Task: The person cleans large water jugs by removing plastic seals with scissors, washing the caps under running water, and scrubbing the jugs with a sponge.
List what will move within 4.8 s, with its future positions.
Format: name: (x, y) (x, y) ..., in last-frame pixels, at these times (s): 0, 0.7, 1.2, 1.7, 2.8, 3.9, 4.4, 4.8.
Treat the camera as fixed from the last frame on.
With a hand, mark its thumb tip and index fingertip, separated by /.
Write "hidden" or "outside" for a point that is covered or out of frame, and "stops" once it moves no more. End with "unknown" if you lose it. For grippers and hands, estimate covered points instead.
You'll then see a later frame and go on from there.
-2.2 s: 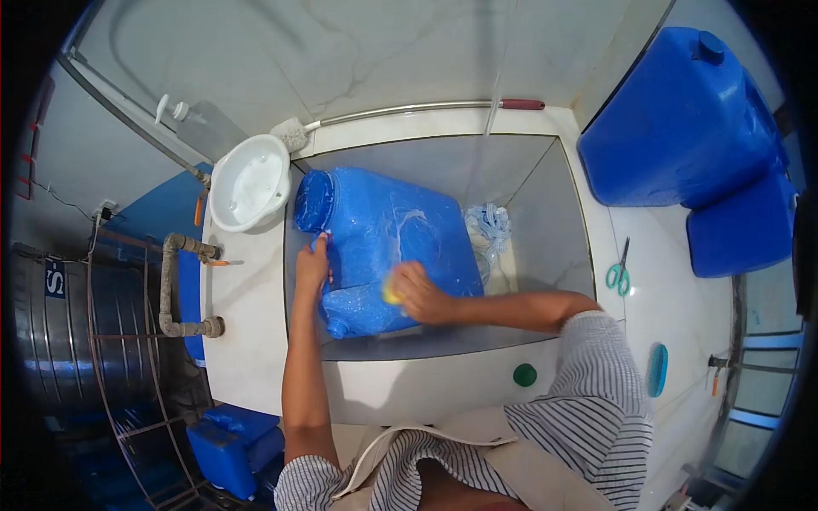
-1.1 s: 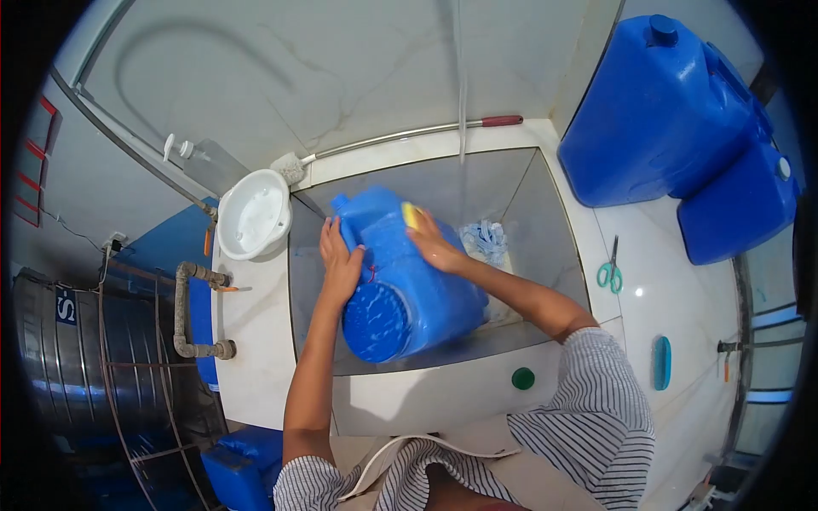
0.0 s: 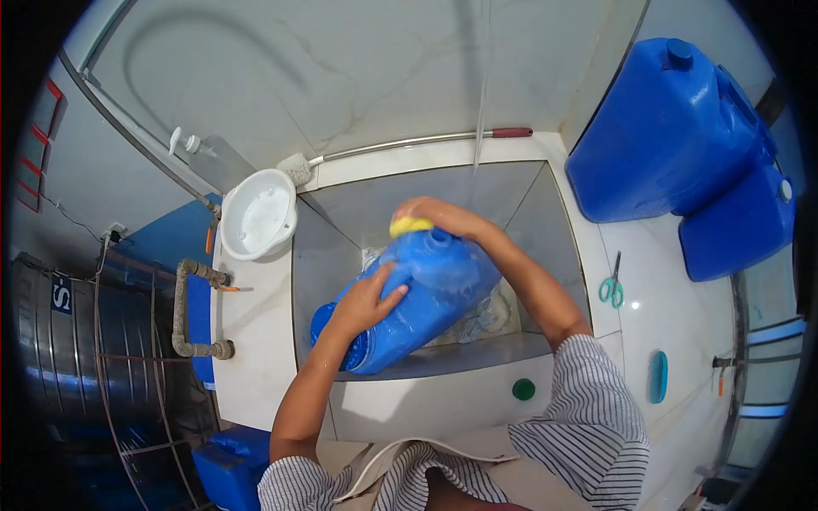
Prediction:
large blue wide-mouth water jug: (412, 296) (403, 282) (423, 292) (433, 303) (467, 311) (457, 272) (460, 276) (449, 326)
yellow sponge: (409, 226) (420, 202) (426, 222) (436, 253) (513, 268) (632, 318) (619, 281) (487, 264)
round blue jug lid: (335, 336) (348, 333) (380, 327) (496, 257) (535, 308) (621, 340) (631, 336) (631, 336)
left hand: (404, 290)/(394, 265) (351, 239)/(348, 239) (390, 231)/(375, 221) (422, 258)/(391, 245) (459, 296)/(454, 281) (428, 256)/(419, 251) (438, 253)/(425, 252) (434, 314)/(423, 296)
right hand: (416, 205)/(403, 204) (421, 210)/(420, 208) (400, 270)/(388, 258) (454, 282)/(439, 266) (507, 313)/(504, 259) (632, 318)/(642, 320) (618, 292)/(626, 272) (510, 280)/(506, 264)

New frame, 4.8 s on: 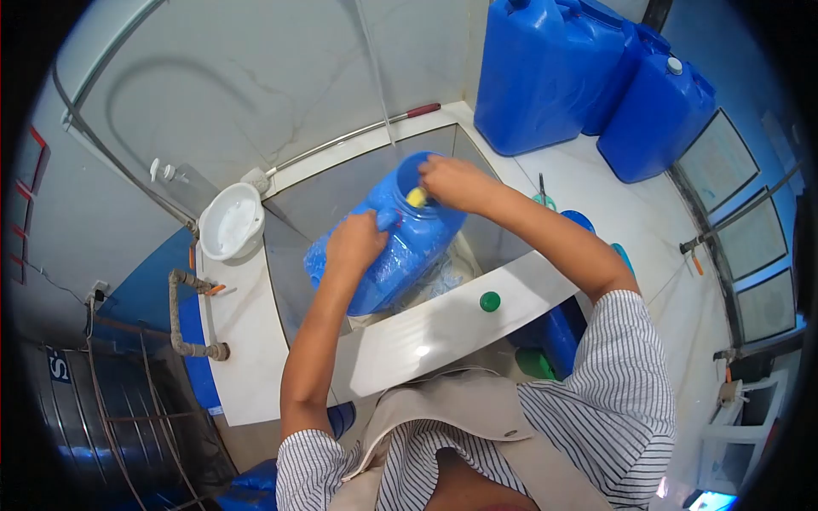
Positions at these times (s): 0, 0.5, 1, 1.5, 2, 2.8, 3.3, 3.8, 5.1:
large blue wide-mouth water jug: (396, 243) (380, 310) (364, 327) (380, 297) (380, 295) (355, 267) (379, 225) (402, 205) (320, 231)
yellow sponge: (417, 197) hidden hidden hidden hidden (257, 204) (232, 233) (232, 233) hidden
teal-handled scissors: (543, 195) (543, 195) (543, 195) (543, 195) (543, 195) (543, 195) (543, 195) (543, 195) (415, 154)
left hand: (381, 234)/(370, 225) (399, 373)/(397, 370) (383, 393)/(377, 392) (383, 325)/(381, 311) (388, 357)/(385, 354) (341, 268)/(329, 255) (356, 200)/(338, 202) (399, 154)/(386, 145) (232, 252)/(228, 245)
right hand: (430, 190)/(424, 181) (430, 272)/(429, 267) (369, 260)/(366, 253) (443, 273)/(446, 269) (439, 317)/(439, 313) (261, 209)/(265, 207) (383, 128)/(377, 132) (370, 114)/(364, 119) (416, 156)/(428, 163)

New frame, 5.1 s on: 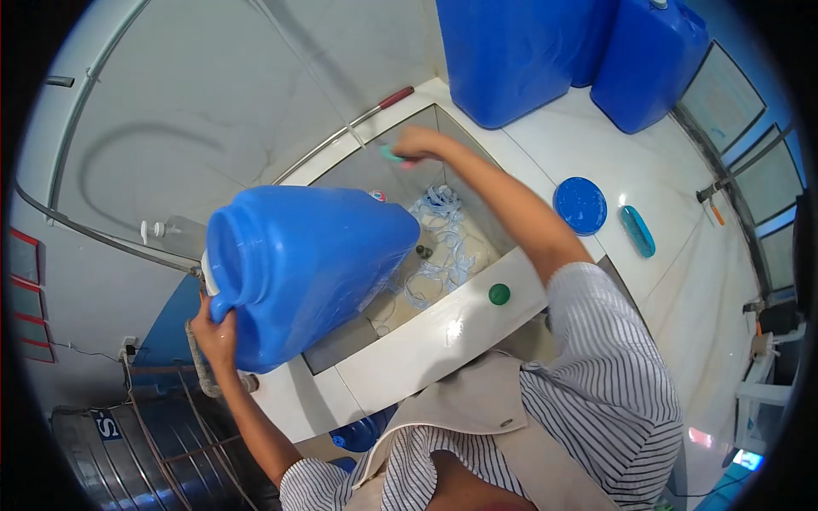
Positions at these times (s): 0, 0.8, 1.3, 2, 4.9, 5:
large blue wide-mouth water jug: (307, 262) (262, 295) (263, 296) (256, 296) hidden hidden
teal-handled scissors: (390, 153) (385, 176) (373, 196) (420, 174) (409, 219) (407, 218)
printed plastic seal: (378, 197) (354, 208) (357, 212) (342, 201) hidden hidden
left hand: (227, 305)/(222, 300) (179, 343)/(170, 340) (180, 351)/(172, 349) (184, 359)/(178, 358) unknown
right hand: (392, 156)/(406, 160) (410, 175)/(392, 159) (397, 189)/(387, 179) (423, 189)/(426, 168) (436, 226)/(439, 216) (432, 223)/(435, 216)

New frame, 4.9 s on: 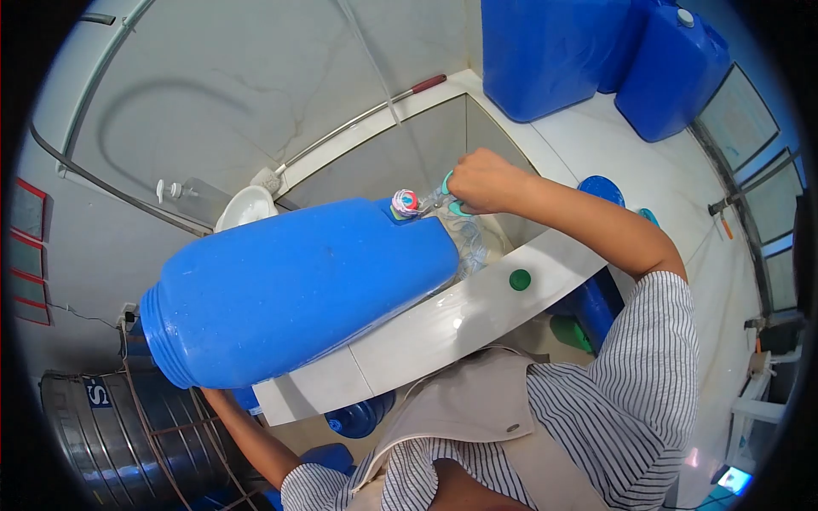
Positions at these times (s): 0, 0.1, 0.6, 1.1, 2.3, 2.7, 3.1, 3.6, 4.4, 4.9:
large blue wide-mouth water jug: hidden hidden hidden hidden (330, 250) (327, 241) (315, 265) (306, 277) (308, 277) (314, 274)
teal-handled scissors: (442, 193) (441, 192) (407, 181) (455, 172) (548, 150) stops
teal scrub brush: (649, 217) (649, 217) (649, 217) (649, 217) (649, 217) (649, 217) (649, 217) (654, 222) (427, 194) (420, 200)
right hand: (469, 202)/(473, 193) (465, 199)/(469, 192) (422, 201)/(426, 184) (462, 184)/(473, 179) (400, 174)/(409, 168) (403, 161)/(405, 149) (481, 165)/(479, 157) (651, 229)/(660, 211) (437, 195)/(432, 188) (427, 213)/(414, 207)

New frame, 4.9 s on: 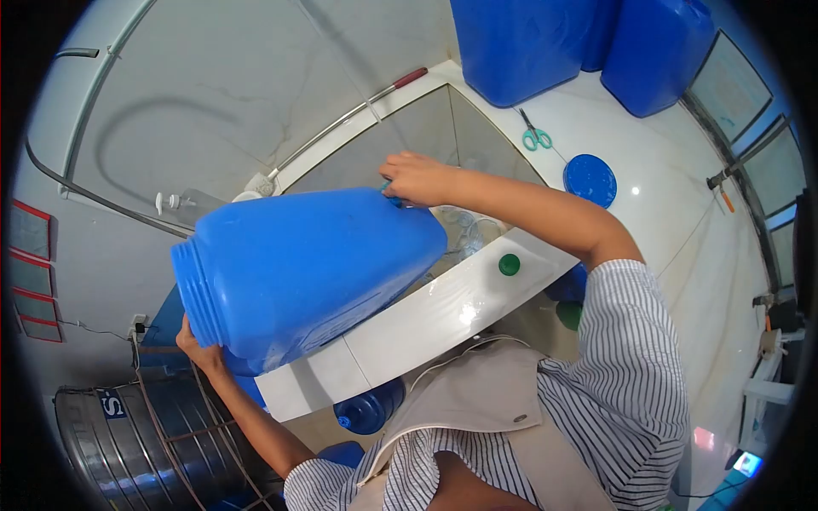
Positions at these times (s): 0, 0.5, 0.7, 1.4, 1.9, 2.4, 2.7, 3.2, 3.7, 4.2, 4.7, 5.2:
large blue wide-mouth water jug: (304, 271) (310, 276) (308, 277) (308, 276) (304, 274) (301, 269) (332, 245) (390, 200) (393, 176) (387, 180) (382, 227) (384, 193)
teal scrub brush: (389, 189) (402, 204) (402, 180) (401, 200) (396, 192) (510, 132) (561, 179) (563, 204) stops
left hand: (202, 317)/(201, 313) (204, 322)/(202, 313) (205, 323)/(201, 314) (203, 320)/(203, 311) (202, 322)/(201, 317) (204, 323)/(203, 322) (247, 285)/(241, 278) (354, 193)/(341, 192) (378, 129)/(366, 126) (369, 166)/(360, 176) (353, 239)/(343, 232) (369, 165)/(355, 170)
right hand: (406, 203)/(393, 199) (412, 204)/(404, 200) (414, 185)/(409, 179) (414, 202)/(410, 198) (420, 189)/(418, 186) (513, 140)/(511, 125) (560, 195)/(554, 165) (420, 113)/(427, 119) (347, 107)/(346, 115) (359, 97)/(359, 104) (352, 103)/(352, 111) (357, 115)/(352, 117)

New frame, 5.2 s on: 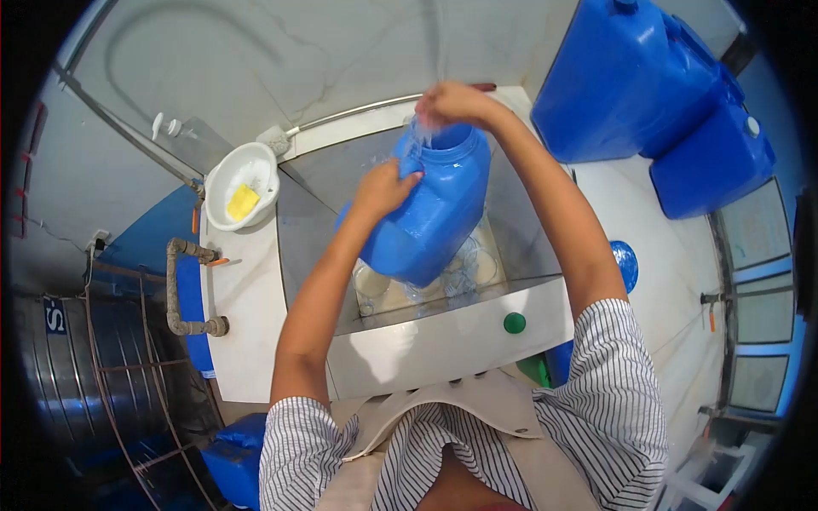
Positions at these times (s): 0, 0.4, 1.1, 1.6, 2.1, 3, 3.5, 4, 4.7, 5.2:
large blue wide-mouth water jug: (422, 211) (431, 210) (322, 181) (282, 174) (277, 160) (401, 175) (392, 196) (422, 213) (442, 197) (390, 232)
left hand: (418, 176)/(397, 172) (354, 215)/(364, 216) (214, 304)/(243, 285) (178, 318)/(200, 295) (178, 309)/(201, 286) (537, 101)/outside (280, 155)/(260, 124) (407, 169)/(398, 157) (456, 151)/(441, 126) (338, 251)/(335, 240)
right hand: (428, 116)/(418, 114) (429, 174)/(420, 135) (389, 37)/(415, 28) (370, 18)/(403, 18) (377, 17)/(405, 16) (440, 185)/(424, 183) (495, 143)/(499, 129) (429, 107)/(431, 116) (427, 89)/(420, 98) (429, 100)/(425, 106)

